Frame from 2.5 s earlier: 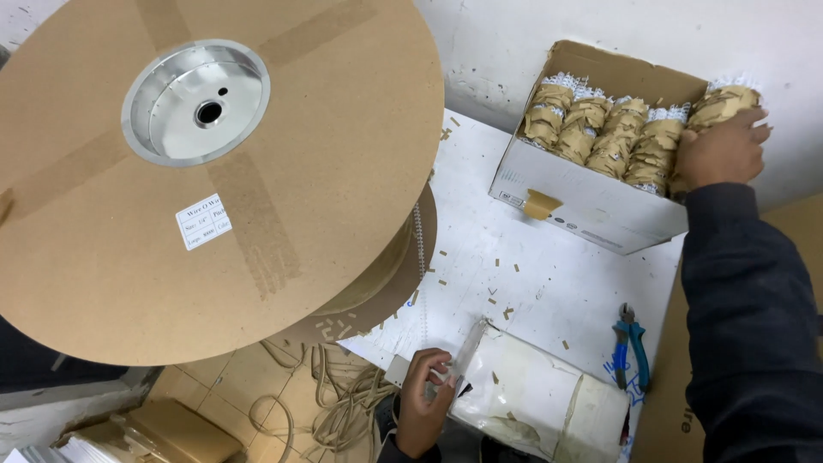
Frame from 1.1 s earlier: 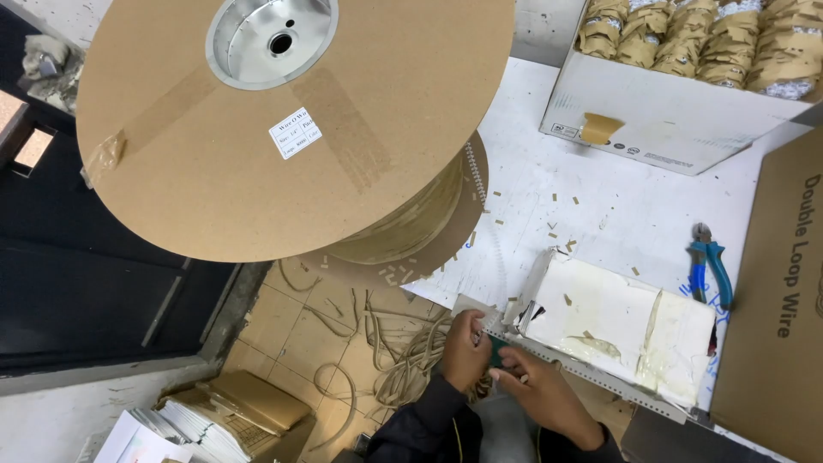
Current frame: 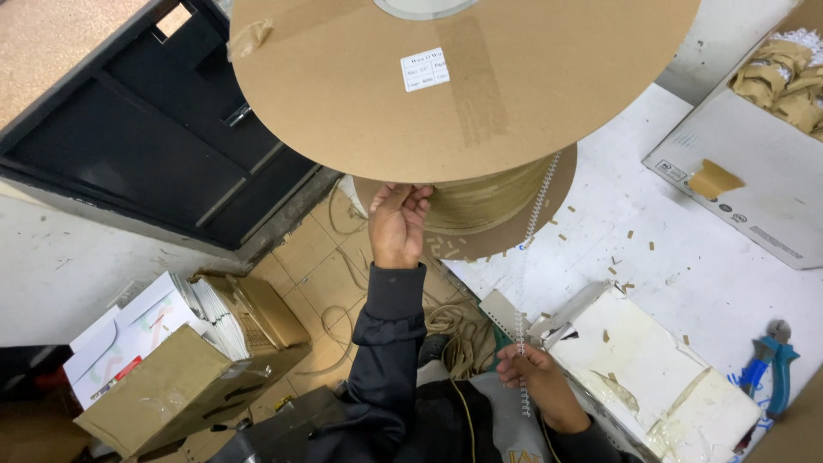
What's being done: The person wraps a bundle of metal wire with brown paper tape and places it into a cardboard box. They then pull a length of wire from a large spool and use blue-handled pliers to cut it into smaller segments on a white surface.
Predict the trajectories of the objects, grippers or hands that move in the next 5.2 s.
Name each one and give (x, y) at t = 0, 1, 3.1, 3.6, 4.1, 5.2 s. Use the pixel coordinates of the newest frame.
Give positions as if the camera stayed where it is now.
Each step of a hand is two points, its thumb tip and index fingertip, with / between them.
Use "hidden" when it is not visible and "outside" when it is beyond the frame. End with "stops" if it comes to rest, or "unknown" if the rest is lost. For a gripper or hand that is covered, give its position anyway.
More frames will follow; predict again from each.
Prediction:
long white double-loop wire strand: (522, 315) (544, 352) hidden (161, 255) (350, 286) (416, 416)
long brown paper strip: (450, 328) (450, 328) (366, 286) (348, 281) (490, 348) (490, 348)
left hand: (407, 184)/(404, 184) (265, 208)/(308, 187) (344, 296)/(347, 296) (333, 281)/(315, 287) (299, 173)/(323, 163) (413, 385)/(415, 370)
right hand: (510, 348)/(498, 358) (581, 334)/(559, 325) unknown

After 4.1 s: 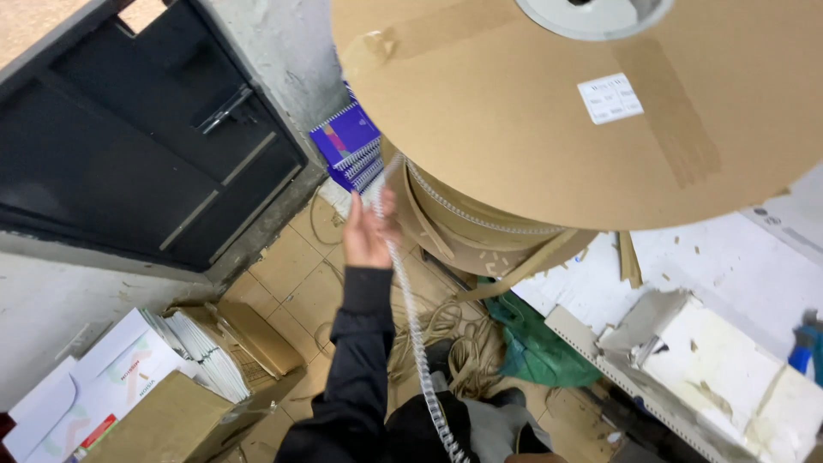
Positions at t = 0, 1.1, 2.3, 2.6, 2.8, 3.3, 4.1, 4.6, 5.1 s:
blue-handled pliers: (809, 345) (809, 345) (809, 345) (809, 345) (809, 345) (808, 324) (620, 428) (602, 408) (681, 456)
long white double-loop wire strand: (411, 315) (489, 439) (611, 400) (602, 378) (604, 372) (605, 374) (616, 416) (607, 414) (606, 424)
left hand: (352, 196)/(379, 183) (460, 404)/(455, 387) (616, 406)/(599, 412) (617, 388)/(602, 398) (626, 384)/(613, 397) (618, 386)/(616, 402) (650, 399)/(638, 409) (641, 393)/(632, 410) (642, 398)/(634, 402)
right hand: outside/(496, 457) outside (703, 455)/(707, 459) (698, 449)/(703, 457) (705, 449)/(710, 457) (799, 339)/outside (614, 435)/(615, 422) (600, 410)/(595, 413) (701, 437)/(682, 443)

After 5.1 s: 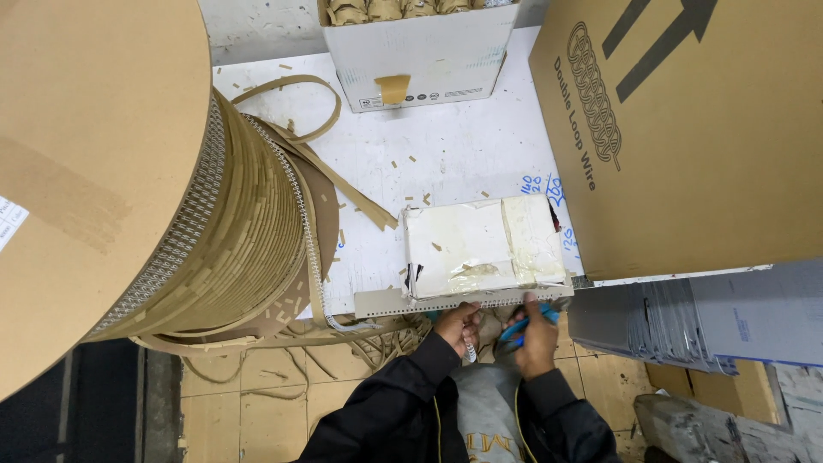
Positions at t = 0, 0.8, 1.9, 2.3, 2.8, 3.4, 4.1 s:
blue-handled pliers: (536, 319) (547, 317) (507, 335) (556, 320) (557, 315) (486, 336) (516, 323)
long white double-loop wire strand: (469, 350) (470, 350) (486, 356) (478, 323) (455, 311) (459, 351) (473, 350)
short white wire segment: (504, 304) (512, 301) (459, 186) stops
left hand: (478, 305)/(474, 314) (478, 303)/(485, 306) (497, 312)/(503, 307) (476, 339)/(472, 349) (464, 312)/(457, 330) (467, 310)/(478, 321) (478, 305)/(476, 316)
right hand: (529, 297)/(523, 313) (554, 287)/(551, 301) (483, 338)/(485, 350) (547, 300)/(551, 307) (546, 292)/(552, 300) (480, 341)/(480, 337) (499, 315)/(500, 334)

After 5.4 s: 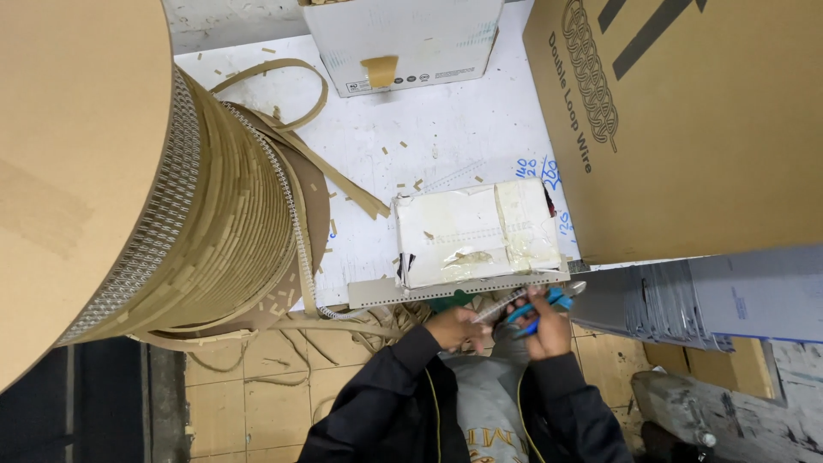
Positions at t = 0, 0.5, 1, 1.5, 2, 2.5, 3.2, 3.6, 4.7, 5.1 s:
blue-handled pliers: (543, 305) (555, 301) (481, 316) (480, 314) (554, 298) (549, 281) (558, 299) (558, 299) (479, 316) (551, 300)
long white double-loop wire strand: (482, 315) (453, 297) (461, 341) (460, 343) (468, 341) (443, 329) (469, 312) (450, 299) (356, 323) (470, 339)
short white wire segment: hidden hidden hidden (506, 286) (510, 288) (485, 265) (486, 242) stops
left hand: (488, 326)/(489, 331) (462, 294)/(462, 317) (463, 296)/(474, 301) (475, 284)/(475, 304) (474, 292)/(475, 294) (449, 267)/(449, 254) (480, 328)/(468, 326) (458, 292)/(456, 313) (475, 292)/(477, 305) (476, 294)/(476, 297)
right hand: (527, 288)/(526, 294) (548, 277)/(547, 283) (474, 321)/(474, 316) (469, 322)/(480, 332) (550, 275)/(545, 287) (540, 262)/(529, 260) (543, 282)/(546, 286) (544, 282)/(549, 287) (469, 322)/(480, 328) (549, 273)/(544, 287)

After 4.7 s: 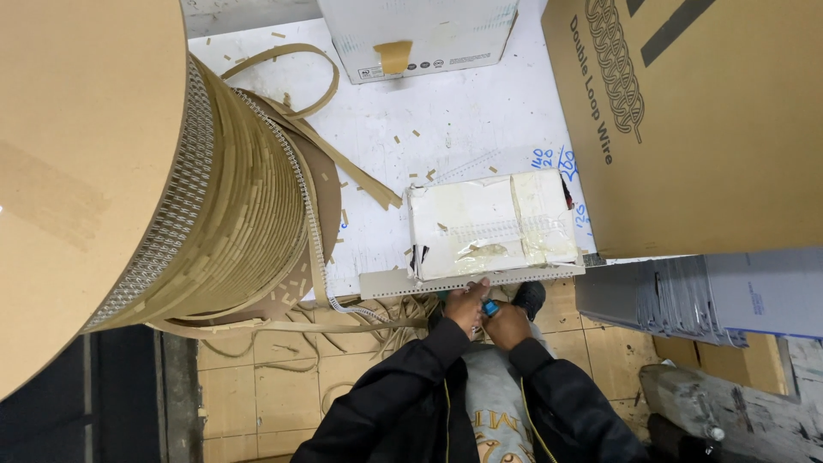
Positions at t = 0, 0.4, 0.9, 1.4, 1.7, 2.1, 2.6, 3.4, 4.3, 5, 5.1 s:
blue-handled pliers: (490, 309) (564, 294) (569, 291) (580, 272) (516, 312) (576, 291) (573, 292) (486, 309) (572, 302) (569, 248) (568, 258)
long white double-loop wire strand: (366, 314) (481, 332) (482, 331) (457, 322) (487, 332) (469, 305) (460, 295) (468, 329) (472, 342) (454, 307) (453, 307)
short white wire segment: (521, 280) (524, 281) (524, 279) (500, 237) (500, 237) (500, 237) (500, 237) (500, 237) (500, 237) hidden hidden
short white wire segment: hidden hidden hidden hidden hidden hidden hidden hidden (518, 286) (493, 228) (490, 218)
left hand: (487, 285)/(488, 298) (487, 287)/(487, 289) (489, 283)/(490, 286) (464, 263)/(453, 242) (506, 288)/(509, 325) (476, 316)/(460, 309) (473, 293)/(467, 316) (479, 287)/(483, 297) (484, 299)/(484, 297) (458, 249)/(459, 230) (462, 247)/(469, 232)
right hand: (479, 314)/(490, 321) (563, 267)/(557, 281) (563, 269)/(560, 279) (565, 259)/(558, 257) (494, 319)/(495, 326) (559, 275)/(566, 280) (557, 272)/(558, 282) (474, 319)/(484, 324) (561, 283)/(559, 288) (557, 238)/(551, 228) (551, 249)/(544, 237)

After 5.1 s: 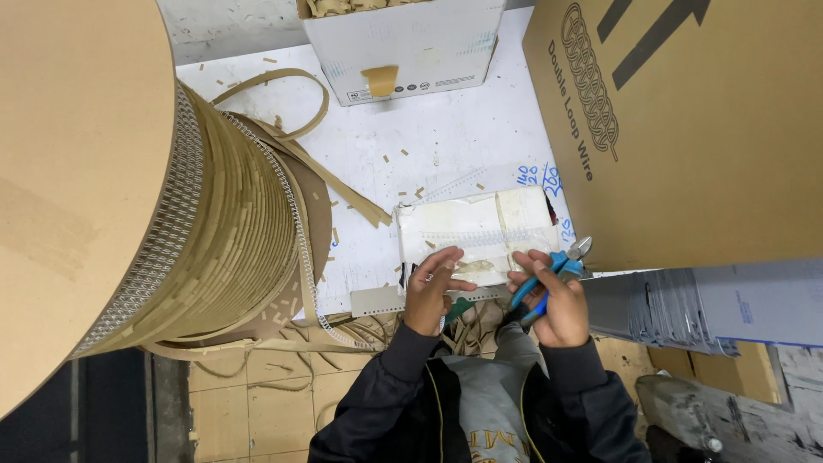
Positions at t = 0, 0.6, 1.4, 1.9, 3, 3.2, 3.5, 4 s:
blue-handled pliers: (553, 273) (543, 309) (537, 315) (481, 321) (556, 306) (563, 308) (575, 323) (532, 340)
long white double-loop wire strand: (441, 324) (488, 320) (443, 307) (460, 341) (466, 342) (472, 330) (391, 355) (408, 349)
short white wire segment: hidden hidden hidden hidden (513, 298) (516, 297) (515, 315) (494, 242)
left hand: (449, 264)/(456, 249) (496, 328)/(488, 326) (460, 299)/(466, 324) (466, 310)/(475, 319) (480, 304)/(479, 306) (481, 302)/(483, 302) (476, 317)/(478, 311) (503, 309)/(506, 310)
right hand: (536, 264)/(530, 252) (525, 298)/(528, 297) (522, 304)/(521, 312) (476, 329)/(475, 324) (551, 283)/(544, 298) (553, 285)/(551, 295) (557, 305)/(559, 310) (509, 348)/(513, 344)

